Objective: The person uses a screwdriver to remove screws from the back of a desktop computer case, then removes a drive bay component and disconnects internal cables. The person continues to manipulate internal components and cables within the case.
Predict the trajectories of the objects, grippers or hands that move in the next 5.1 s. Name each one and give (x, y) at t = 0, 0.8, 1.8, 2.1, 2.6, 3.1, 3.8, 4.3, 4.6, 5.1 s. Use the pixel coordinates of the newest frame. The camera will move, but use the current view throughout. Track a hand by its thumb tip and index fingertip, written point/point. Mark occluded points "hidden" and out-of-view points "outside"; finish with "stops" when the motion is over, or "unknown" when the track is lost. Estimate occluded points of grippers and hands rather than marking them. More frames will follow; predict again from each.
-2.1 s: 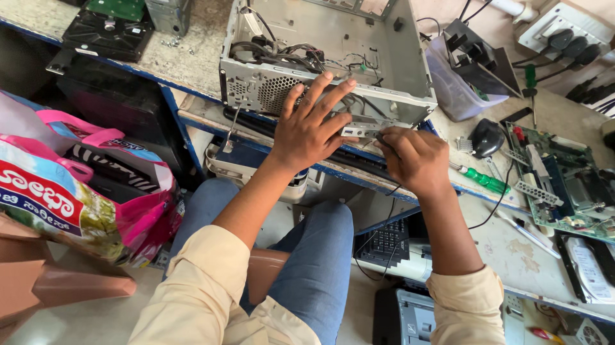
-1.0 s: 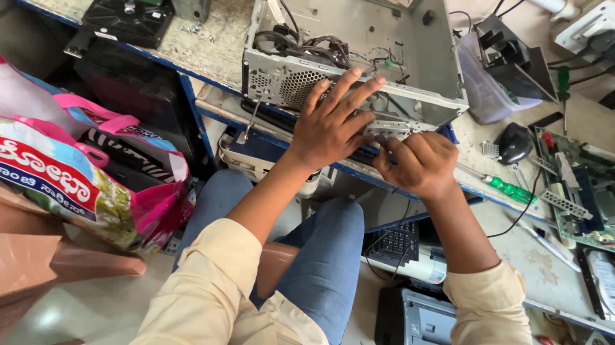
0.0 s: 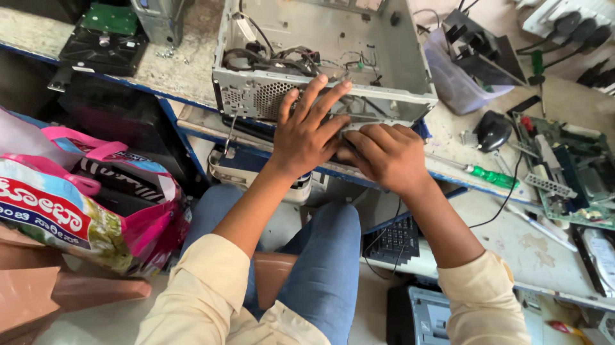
metal front USB port module: (365, 124) (363, 132) (363, 128) (366, 128) (365, 128) (359, 131) (357, 131) (355, 132) (355, 126) (349, 130)
black cable with USB plug: (345, 142) (350, 145) (345, 141) (346, 146) (346, 148) (411, 158) (437, 123) (434, 110) (434, 110) hidden
left hand: (344, 133)/(344, 120) (344, 140)/(344, 128) (348, 134)/(345, 123) (346, 138)/(347, 126) (347, 136)/(347, 124) (350, 138)/(344, 124) (339, 145)/(342, 117) (313, 125)/(325, 88) (308, 129)/(321, 73) (302, 130)/(322, 79)
right hand: (344, 153)/(352, 134) (457, 131)/(440, 132) (359, 152)/(344, 142) (356, 148)/(348, 140) (361, 146)/(349, 139) (438, 129)/(432, 138) (476, 124)/(476, 113) (363, 145)/(367, 133) (362, 141)/(369, 133) (348, 145)/(354, 130)

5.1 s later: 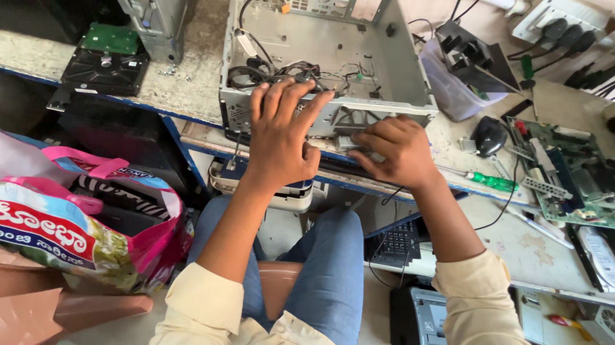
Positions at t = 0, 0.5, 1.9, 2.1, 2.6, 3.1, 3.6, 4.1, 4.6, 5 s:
left hand: (309, 141)/(328, 91) (318, 143)/(331, 92) (329, 148)/(327, 92) (328, 147)/(327, 93) (321, 141)/(326, 94) (316, 134)/(324, 92) stops
right hand: (353, 154)/(359, 140) (364, 166)/(379, 122) (348, 152)/(360, 126) (347, 151)/(361, 122) (348, 157)/(358, 127) (349, 153)/(357, 124) (347, 153)/(358, 126) (350, 150)/(361, 116) (351, 152)/(360, 127) (348, 151)/(365, 125)

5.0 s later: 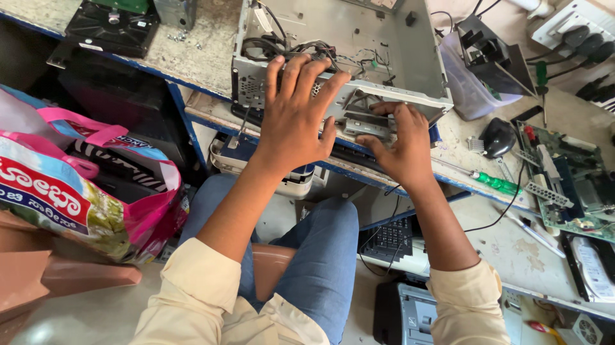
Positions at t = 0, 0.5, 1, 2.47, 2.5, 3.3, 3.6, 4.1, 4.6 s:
green-handled screwdriver: (476, 175) (476, 175) (476, 175) (542, 174) (539, 170) (481, 124) (481, 123) (477, 131) (476, 133)
left hand: (329, 120)/(344, 75) (330, 121)/(344, 76) (356, 134)/(343, 74) (361, 130)/(341, 76) (362, 130)/(341, 76) (359, 133)/(341, 77) stops
right hand: (359, 139)/(381, 114) (360, 139)/(379, 109) (361, 143)/(378, 111) (531, 182)/(531, 174) (528, 178)/(528, 171) (480, 137)/(491, 137) (474, 141)/(490, 134) (480, 148)/(488, 147) (472, 148)/(486, 144)

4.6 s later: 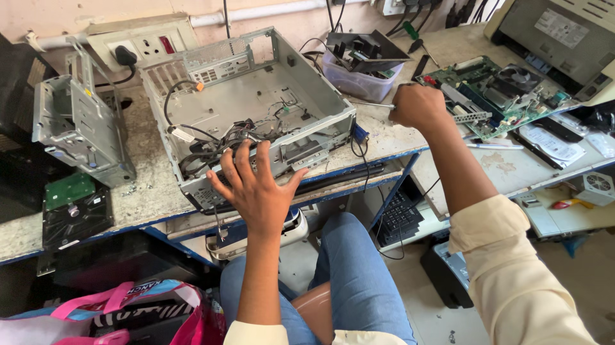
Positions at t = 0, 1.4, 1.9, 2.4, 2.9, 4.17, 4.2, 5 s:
green-handled screwdriver: (388, 106) (403, 122) (416, 124) (340, 158) (345, 166) (346, 167) (345, 167) (352, 154)
right hand: (394, 118)/(401, 109) (403, 128)/(400, 117) (391, 126)/(397, 119) (343, 162)/(330, 149) (338, 163)/(333, 153) (347, 168)/(332, 158) (348, 168)/(332, 159) (342, 158)/(336, 148)

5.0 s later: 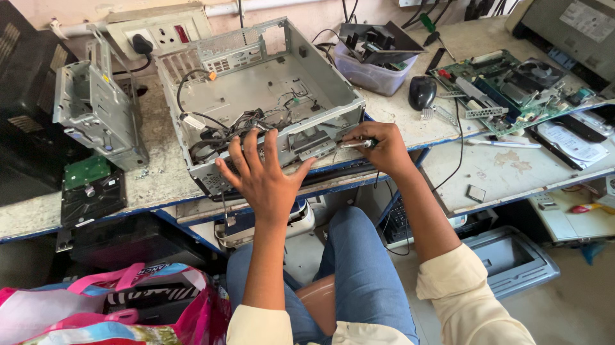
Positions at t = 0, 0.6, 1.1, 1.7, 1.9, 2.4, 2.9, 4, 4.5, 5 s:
green-handled screwdriver: (363, 143) (365, 142) (367, 143) (357, 142) (351, 150) (352, 156) (348, 161) (349, 149) (349, 153) (398, 152)
right hand: (353, 147)/(347, 137) (347, 146)/(350, 138) (349, 146)/(349, 138) (349, 146)/(343, 136) (356, 152)/(341, 141) (340, 145)/(351, 138) (338, 146)/(353, 144) (336, 141)/(353, 137) (338, 144)/(350, 139) (381, 162)/(398, 156)

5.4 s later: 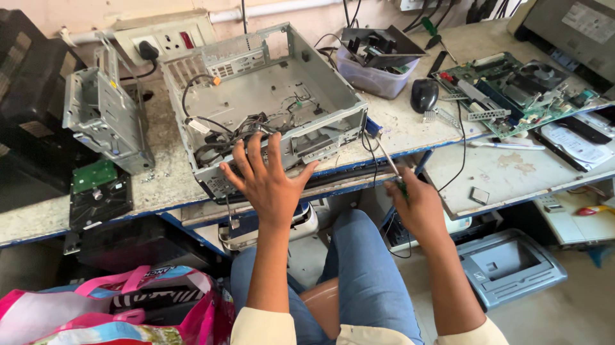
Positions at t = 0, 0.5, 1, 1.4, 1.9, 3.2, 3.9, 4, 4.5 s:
green-handled screwdriver: (396, 172) (382, 173) (379, 174) (377, 165) (373, 167) (372, 179) stops
right hand: (386, 187)/(391, 177) (387, 186)/(390, 172) (383, 184)/(387, 170) (380, 171)/(392, 167) (374, 175)/(382, 165) (371, 183)/(381, 183) (366, 189)/(380, 181) (369, 188)/(380, 184) (371, 185)/(382, 184)

